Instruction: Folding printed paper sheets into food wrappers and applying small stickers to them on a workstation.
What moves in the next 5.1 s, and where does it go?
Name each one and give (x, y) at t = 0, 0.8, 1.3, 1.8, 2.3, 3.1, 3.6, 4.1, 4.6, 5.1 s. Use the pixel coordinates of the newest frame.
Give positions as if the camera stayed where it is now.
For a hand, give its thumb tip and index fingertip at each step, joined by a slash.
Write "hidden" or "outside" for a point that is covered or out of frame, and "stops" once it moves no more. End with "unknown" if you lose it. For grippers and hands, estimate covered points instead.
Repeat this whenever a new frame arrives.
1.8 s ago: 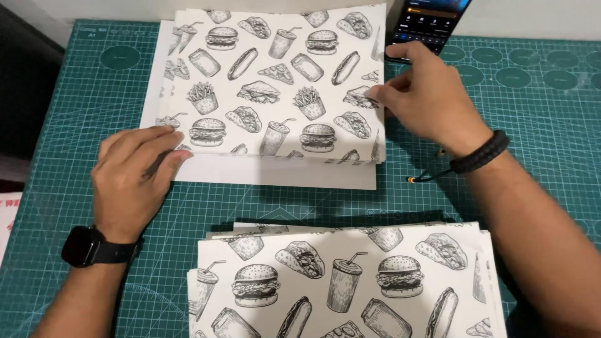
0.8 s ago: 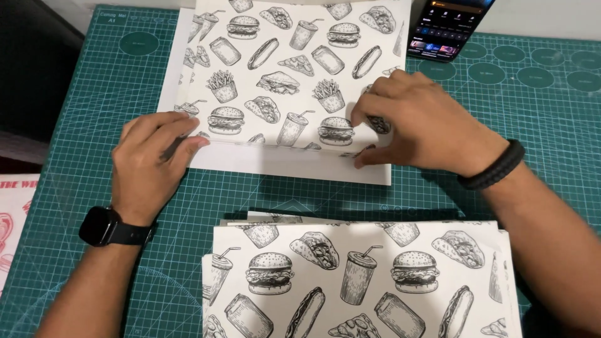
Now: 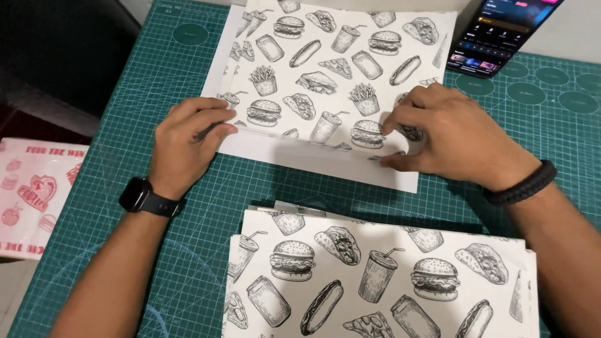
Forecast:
stack of food-print wrapper sheets: (380, 282) (380, 282) (380, 282) (380, 282) (380, 282) outside (404, 317) (407, 302) (406, 303) (407, 308)
left hand: (236, 129)/(233, 115) (229, 128)/(229, 119) (230, 127)/(226, 114) (228, 128)/(227, 122) (226, 125)/(222, 113) (481, 304)/(485, 286) (437, 259)/(451, 276) (449, 261)/(453, 278) (449, 264)/(458, 276) (448, 276)/(460, 279)
right hand: (384, 169)/(387, 133) (387, 168)/(390, 135) (388, 174)/(389, 136) (389, 166)/(391, 134) (407, 137)/(405, 129) (510, 297)/(552, 254) (568, 315)/(560, 303) (541, 304)/(569, 293) (536, 289)/(572, 280) (541, 285)/(563, 274)

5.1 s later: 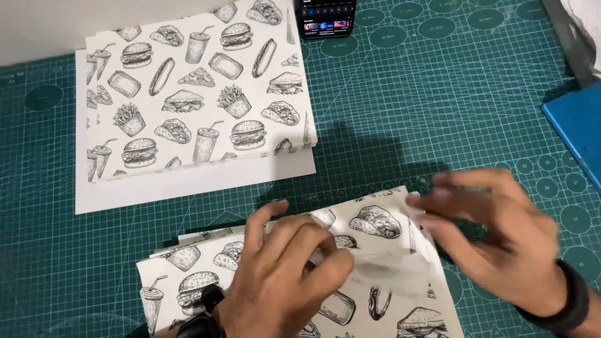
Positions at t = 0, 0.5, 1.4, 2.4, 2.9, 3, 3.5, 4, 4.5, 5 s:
left hand: (339, 252)/(340, 255) (329, 250)/(339, 253) (330, 256)/(342, 251) (328, 255)/(334, 254) (331, 261)/(338, 252) (325, 247)/(338, 254) (324, 245)/(335, 253) (324, 252)/(340, 246) (330, 250)/(344, 247) (335, 252)/(343, 250)
right hand: (422, 227)/(432, 211) (411, 227)/(426, 199) (402, 226)/(417, 199) (411, 245)/(418, 229) (418, 241)/(426, 228) (417, 224)/(428, 206) (407, 226)/(422, 201) (404, 226)/(419, 200) (404, 225)/(418, 198) (430, 233)/(447, 219)

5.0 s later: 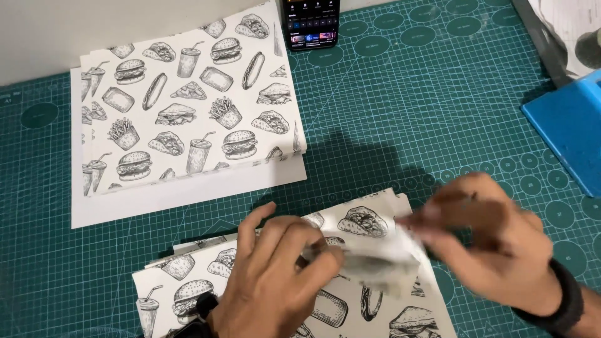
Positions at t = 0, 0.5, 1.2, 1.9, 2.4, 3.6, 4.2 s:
left hand: (325, 254)/(332, 251) (315, 261)/(329, 253) (316, 252)/(331, 248) (319, 259)/(325, 251) (320, 258)/(328, 253) (317, 254)/(327, 257) (328, 262)/(327, 254)
right hand: (415, 231)/(429, 217) (410, 230)/(422, 215) (395, 227)/(406, 202) (402, 249)/(410, 231) (406, 245)/(413, 230) (396, 228)/(404, 202) (402, 240)/(416, 226)

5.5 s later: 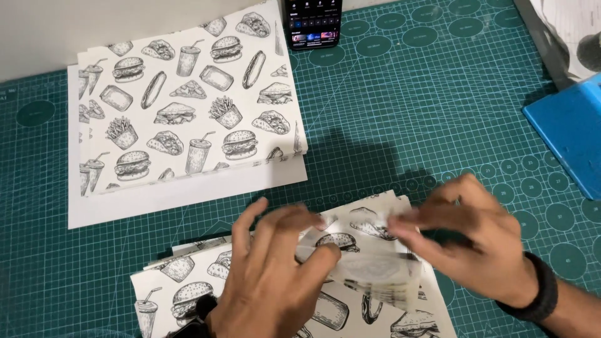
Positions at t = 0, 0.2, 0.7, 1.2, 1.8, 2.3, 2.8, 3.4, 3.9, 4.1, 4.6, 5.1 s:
left hand: (322, 266)/(330, 256) (313, 249)/(330, 252) (311, 248)/(328, 256) (314, 251)/(329, 254) (308, 255)/(321, 259) (318, 255)/(328, 260) (319, 254)/(329, 260) (339, 267)/(331, 257) (323, 250)/(329, 262) (327, 249)/(329, 259) (328, 251)/(327, 265) (318, 250)/(331, 263)
right hand: (394, 235)/(414, 216) (410, 233)/(424, 218) (407, 230)/(419, 213) (405, 225)/(419, 207) (388, 235)/(406, 211) (393, 229)/(410, 201) (392, 230)/(407, 204) (397, 235)/(410, 215) (392, 235)/(412, 209) (409, 239)/(431, 223) (409, 246)/(427, 219) (409, 221)/(417, 203)

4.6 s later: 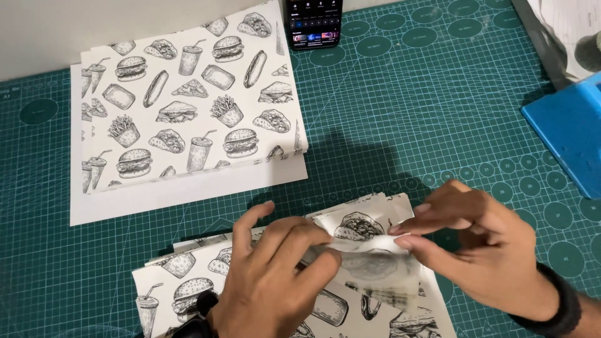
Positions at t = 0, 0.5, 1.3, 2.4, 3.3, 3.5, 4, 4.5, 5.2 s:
left hand: (328, 249)/(326, 262) (318, 248)/(330, 260) (328, 249)/(334, 263) (329, 259)/(327, 234) (323, 257)/(332, 255) (320, 267)/(330, 256) (324, 274)/(334, 254) (321, 271)/(333, 254) (328, 257)/(328, 237)
right hand: (407, 244)/(425, 217) (408, 219)/(415, 201) (390, 231)/(399, 206) (397, 248)/(408, 230) (384, 230)/(393, 206) (389, 240)/(398, 228) (387, 237)/(393, 218) (384, 235)/(390, 216) (389, 243)/(397, 228)

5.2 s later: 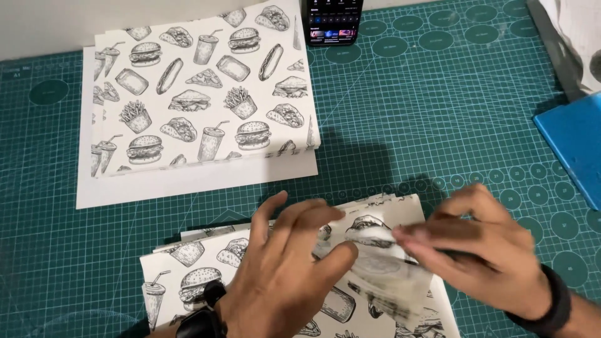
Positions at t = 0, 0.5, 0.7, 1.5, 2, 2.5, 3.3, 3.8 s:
stack of food-print wrapper sheets: (343, 284) (344, 285) (346, 287) (344, 286) (344, 286) (343, 286) (346, 286) (347, 302)
left hand: (340, 256)/(340, 235) (343, 274)/(339, 254) (336, 258)/(348, 254) (336, 279)/(345, 256) (338, 265)/(345, 247) (342, 258)/(340, 242) (338, 251)/(345, 251) (340, 264)/(348, 273)
right hand: (403, 245)/(414, 230) (402, 242)/(413, 225) (412, 236)/(419, 216) (402, 243)/(411, 224) (407, 244)/(417, 233) (410, 251)/(422, 233) (402, 234)/(411, 205) (440, 330)/(413, 205)

